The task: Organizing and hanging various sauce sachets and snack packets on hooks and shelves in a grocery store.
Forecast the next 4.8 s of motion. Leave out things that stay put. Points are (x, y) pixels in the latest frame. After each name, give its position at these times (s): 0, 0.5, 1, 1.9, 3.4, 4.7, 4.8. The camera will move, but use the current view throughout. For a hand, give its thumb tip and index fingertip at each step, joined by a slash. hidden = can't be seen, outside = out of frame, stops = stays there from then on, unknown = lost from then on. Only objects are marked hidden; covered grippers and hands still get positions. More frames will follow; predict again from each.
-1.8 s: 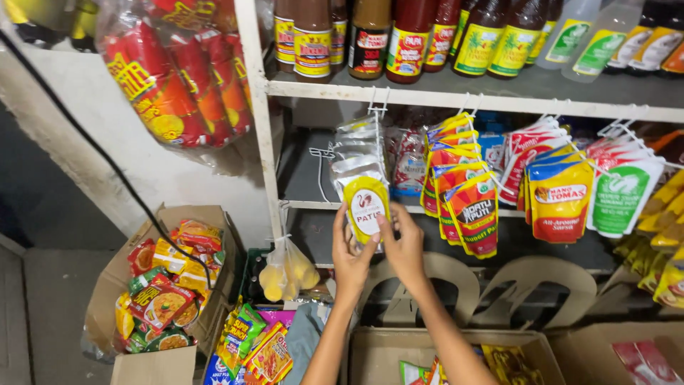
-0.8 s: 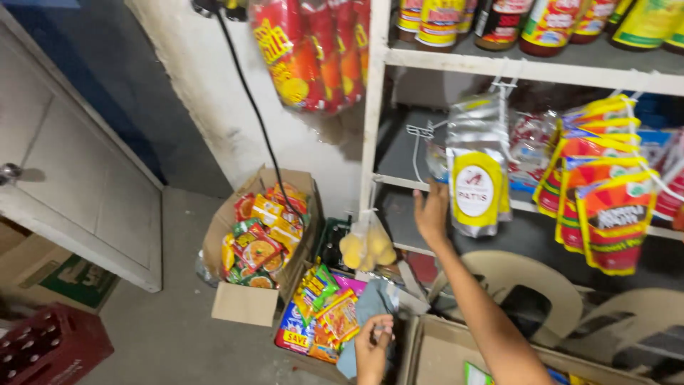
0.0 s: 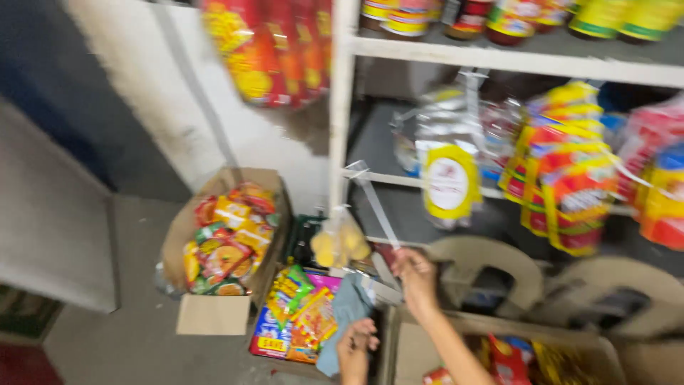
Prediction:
white wire display hook: (372, 201) (413, 348) outside outside hidden hidden hidden
left hand: (364, 327)/(369, 323) (384, 312)/(395, 309) outside outside outside outside outside
right hand: (402, 257)/(398, 253) outside outside outside outside outside outside

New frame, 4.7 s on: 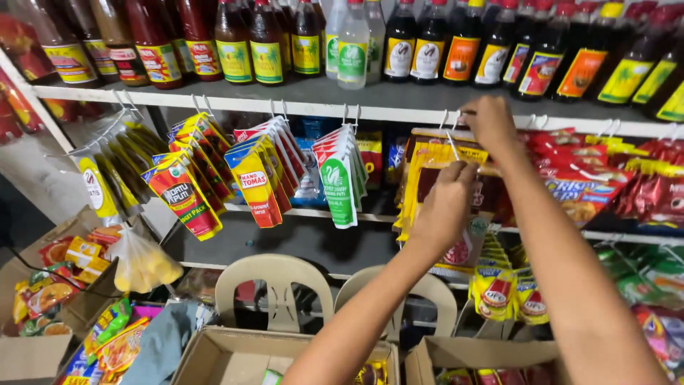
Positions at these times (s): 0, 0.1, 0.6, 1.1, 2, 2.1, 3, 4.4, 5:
bunch of Prawn Crackers packets: (457, 209) (460, 208) (458, 203) (447, 206) (495, 240) stops
left hand: (471, 187)/(473, 162) (470, 183)/(476, 167) (463, 166)/(476, 153) (453, 158)/(462, 149) (449, 312)/(455, 302) (438, 358)/(440, 351) outside outside outside
right hand: (459, 118)/(459, 109) (458, 117)/(461, 109) (456, 117)/(458, 109) (452, 115)/(454, 106) outside outside outside outside outside

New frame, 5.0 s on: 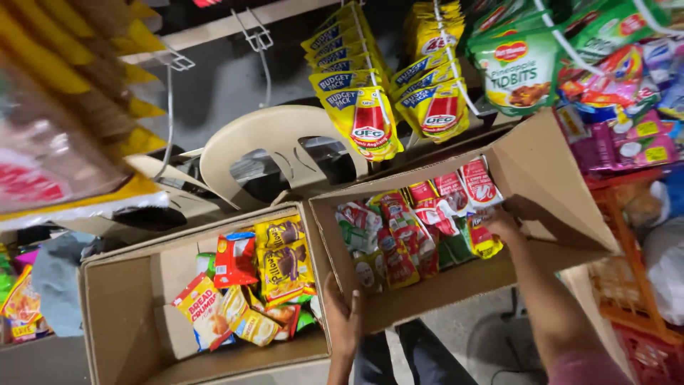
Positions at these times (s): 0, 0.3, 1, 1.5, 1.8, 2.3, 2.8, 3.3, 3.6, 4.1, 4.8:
red and yellow Datu Puti sachet: (481, 233) (473, 234) (409, 368) outside outside (341, 236) (305, 164) (299, 160) (301, 146) (283, 103) (282, 85)
left hand: (355, 291)/(331, 272) (383, 320)/(380, 304) (406, 353)/(400, 338) outside outside (321, 239)/(321, 242) (251, 121)/(254, 120) (257, 129)/(260, 126) (261, 112)/(260, 111) (261, 77)/(262, 65) (269, 74)/(265, 67)
right hand: (480, 223)/(483, 215) (482, 240)/(487, 239) (423, 337)/(420, 328) outside (410, 384)/(412, 379) (354, 226)/(352, 228) (284, 110)/(298, 131) (285, 113)/(296, 132) (295, 104)/(300, 114) (267, 64)/(271, 70) (271, 70)/(269, 70)

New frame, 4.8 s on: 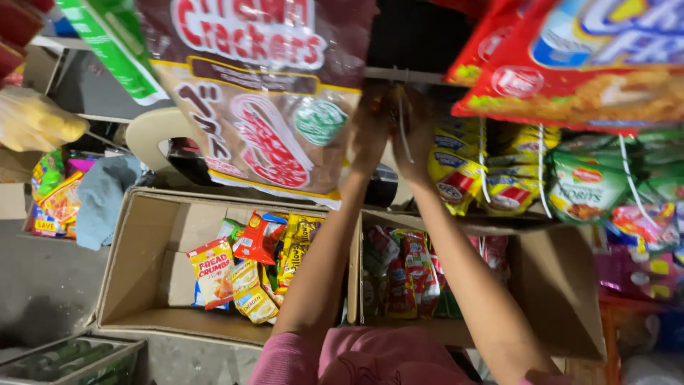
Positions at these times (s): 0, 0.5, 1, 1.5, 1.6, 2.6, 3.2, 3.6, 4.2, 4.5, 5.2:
red and yellow Datu Puti sachet: (447, 242) (447, 242) (447, 242) (444, 243) (441, 248) (456, 260) (426, 288) (427, 278) (429, 220) (422, 210) (399, 137)
left hand: (389, 102)/(385, 92) (391, 185)/(388, 172) (396, 285)/(397, 282) (387, 301)/(387, 292) (385, 304)/(386, 295) (426, 289)/(416, 276) (405, 269)/(397, 276) (411, 251)/(411, 240) (419, 172)/(414, 172) (410, 168)/(407, 163) (388, 116)/(388, 113)
right hand: (397, 102)/(394, 101) (401, 206)/(398, 201) (431, 295)/(429, 298) (440, 252)/(444, 249) (430, 248)/(442, 242) (466, 256)/(459, 254) (441, 263)/(446, 245) (437, 238)/(431, 240) (436, 173)/(433, 183) (429, 165)/(426, 175) (410, 116)/(405, 123)

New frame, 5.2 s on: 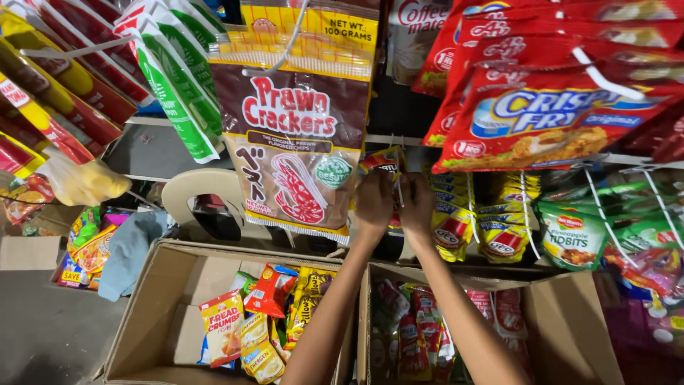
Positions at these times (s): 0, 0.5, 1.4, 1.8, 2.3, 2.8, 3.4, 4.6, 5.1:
red and yellow Datu Puti sachet: (395, 195) (397, 177) stops
red and yellow Datu Puti sachet: hidden hidden hidden (465, 307) (465, 307) (457, 306) (449, 318) (398, 336) (401, 334)
red Papa ketchup sachet: hidden hidden hidden (419, 361) (419, 361) (419, 361) (419, 361) (419, 361) (446, 365)
left hand: (386, 177)/(387, 175) (395, 168)/(393, 158) (400, 200)/(401, 188) (411, 295)/(418, 277) (430, 341)/(436, 334) (420, 351)/(425, 348) (418, 347)/(419, 350) (392, 329)/(395, 328) (394, 329)/(390, 320)
right hand: (405, 178)/(401, 183) (405, 166)/(405, 163) (393, 203)/(411, 181) (428, 312)/(425, 292) (456, 341)/(456, 341) (453, 319)/(452, 319) (452, 318)/(449, 318) (415, 362)/(405, 346) (440, 369)/(439, 358)

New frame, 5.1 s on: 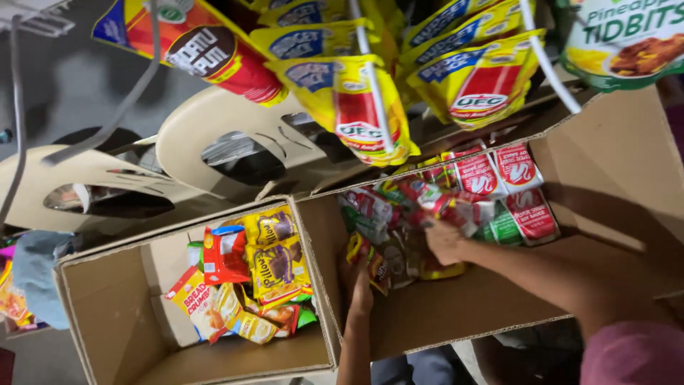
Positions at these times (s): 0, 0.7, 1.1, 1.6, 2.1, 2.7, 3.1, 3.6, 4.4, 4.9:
red and yellow Datu Puti sachet: (367, 260) (366, 250) (367, 250) (375, 259) (373, 300) (378, 306) (289, 360) (162, 360) (118, 291) (167, 230)
red and yellow Datu Puti sachet: (436, 173) (432, 169) (424, 176) (432, 177) (471, 214) (377, 275) (242, 376) outside (101, 295) (163, 93)
red Papa ketchup sachet: (441, 251) (450, 230) stops
left hand: (363, 249)/(357, 240) (372, 249)/(367, 241) (371, 251)/(364, 243) (379, 258)/(372, 246) (338, 271)/(332, 251) (352, 286)/(346, 255) (293, 301)/(308, 285) (140, 266)/(197, 273) (54, 203)/(107, 195) (149, 191)/(156, 182)
right hand: (437, 257)/(433, 245) (428, 182)/(431, 184) (415, 177)/(427, 168) (434, 191)/(433, 180) (478, 200)/(482, 189) (450, 229)/(443, 230) (355, 307)/(356, 263) (116, 245)/(152, 239) (125, 126)/(137, 146) (223, 62)/(214, 60)

